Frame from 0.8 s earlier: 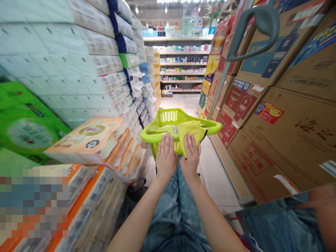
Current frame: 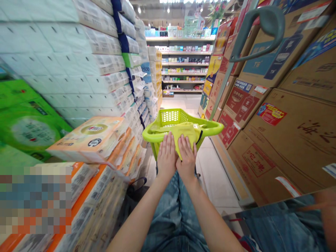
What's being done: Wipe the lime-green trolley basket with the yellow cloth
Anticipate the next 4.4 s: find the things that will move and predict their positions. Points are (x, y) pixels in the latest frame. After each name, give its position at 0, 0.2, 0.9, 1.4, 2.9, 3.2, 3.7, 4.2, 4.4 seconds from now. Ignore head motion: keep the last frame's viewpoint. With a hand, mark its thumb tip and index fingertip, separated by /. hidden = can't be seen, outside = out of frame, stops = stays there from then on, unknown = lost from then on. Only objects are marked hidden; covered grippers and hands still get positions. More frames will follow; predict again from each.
yellow cloth: (186, 136) (188, 135) (186, 136) (202, 133) (194, 135) (196, 133) (187, 136) (206, 133) (187, 137)
right hand: (182, 154)/(179, 137) (189, 153)/(184, 138) (184, 153)/(178, 139) (194, 152)/(197, 134) (188, 154)/(189, 136) (195, 153)/(193, 136) (183, 155)/(179, 138) (198, 152)/(202, 133) (185, 155)/(181, 138)

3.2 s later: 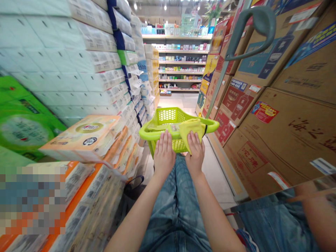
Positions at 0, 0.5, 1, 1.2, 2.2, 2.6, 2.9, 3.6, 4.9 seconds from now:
yellow cloth: (192, 131) (183, 134) (202, 130) (184, 134) (209, 130) (183, 134) (209, 130) (208, 130) (204, 130)
right hand: (192, 150)/(189, 134) (180, 152)/(175, 136) (194, 149)/(198, 131) (181, 152)/(177, 136) (204, 148)/(207, 130) (180, 152)/(175, 136) (203, 149)/(206, 130) (203, 149)/(205, 131) (202, 149)/(201, 131)

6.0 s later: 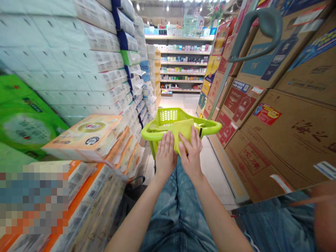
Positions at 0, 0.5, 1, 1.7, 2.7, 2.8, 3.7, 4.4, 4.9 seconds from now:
yellow cloth: (183, 133) (183, 138) (190, 141) (189, 137) (193, 135) (205, 133) (192, 136) (205, 136) (204, 136)
right hand: (181, 144)/(178, 134) (188, 134)/(192, 132) (198, 137)/(203, 137) (178, 147)/(183, 130) (194, 146)/(189, 130) (202, 146)/(202, 128) (186, 147)/(185, 131) (197, 149)/(201, 132) (200, 147)/(199, 131)

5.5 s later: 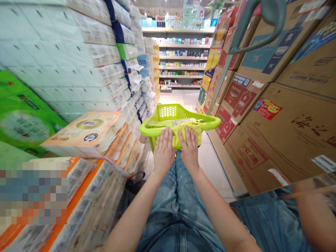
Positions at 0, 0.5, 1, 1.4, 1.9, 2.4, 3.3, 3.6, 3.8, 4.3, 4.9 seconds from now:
yellow cloth: (188, 133) (187, 134) (210, 129) (189, 131) (188, 132) (210, 130) (190, 125) (207, 122) (198, 124) (210, 123) (202, 122)
left hand: (171, 147)/(171, 130) (171, 146)/(171, 130) (172, 146)/(171, 129) (171, 146)/(171, 130) (171, 146)/(171, 130) (171, 146)/(170, 130) (174, 143)/(173, 125) stops
right hand: (184, 145)/(179, 131) (180, 144)/(179, 129) (203, 143)/(205, 124) (187, 145)/(181, 130) (182, 145)/(180, 127) (202, 144)/(203, 124) (185, 137)/(175, 120) (205, 133)/(195, 118) (193, 132)/(185, 119) (208, 132)/(198, 119) (200, 133)/(188, 119)

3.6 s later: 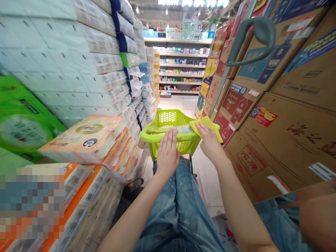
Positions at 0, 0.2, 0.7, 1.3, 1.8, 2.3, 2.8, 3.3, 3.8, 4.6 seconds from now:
yellow cloth: (206, 129) (198, 131) (209, 130) (202, 129) (188, 129) (190, 131) (206, 129) (204, 128) (188, 129) (208, 129)
lime-green trolley basket: (175, 131) (176, 131) (174, 132) (175, 127) (173, 121) stops
right hand: (205, 140)/(195, 125) (193, 139)/(185, 126) (207, 139)/(198, 126) (200, 140)/(188, 126) (185, 140)/(173, 128) (183, 140)/(175, 128) (204, 140)/(194, 125) (204, 139)/(191, 126) (189, 141)/(176, 130) (204, 140)/(194, 124)

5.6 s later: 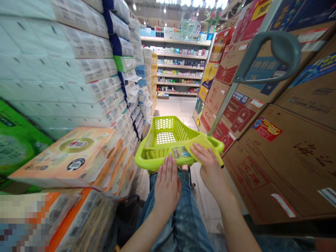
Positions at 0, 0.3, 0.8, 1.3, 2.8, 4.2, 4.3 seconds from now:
yellow cloth: (204, 149) (200, 152) (213, 151) (213, 149) (189, 152) (198, 161) (196, 164)
lime-green trolley basket: (172, 143) (172, 143) (173, 143) (173, 142) (174, 143) (170, 156) (169, 158)
left hand: (176, 176)/(174, 159) (177, 176)/(174, 159) (178, 175)/(174, 159) (177, 175)/(175, 159) (177, 174)/(173, 159) (154, 172)/(146, 157) (157, 174)/(148, 159)
right hand: (205, 164)/(189, 148) (193, 166)/(182, 148) (209, 164)/(197, 145) (211, 162)/(198, 145) (187, 168)/(171, 154) (190, 169)/(183, 154) (186, 173)/(179, 157)

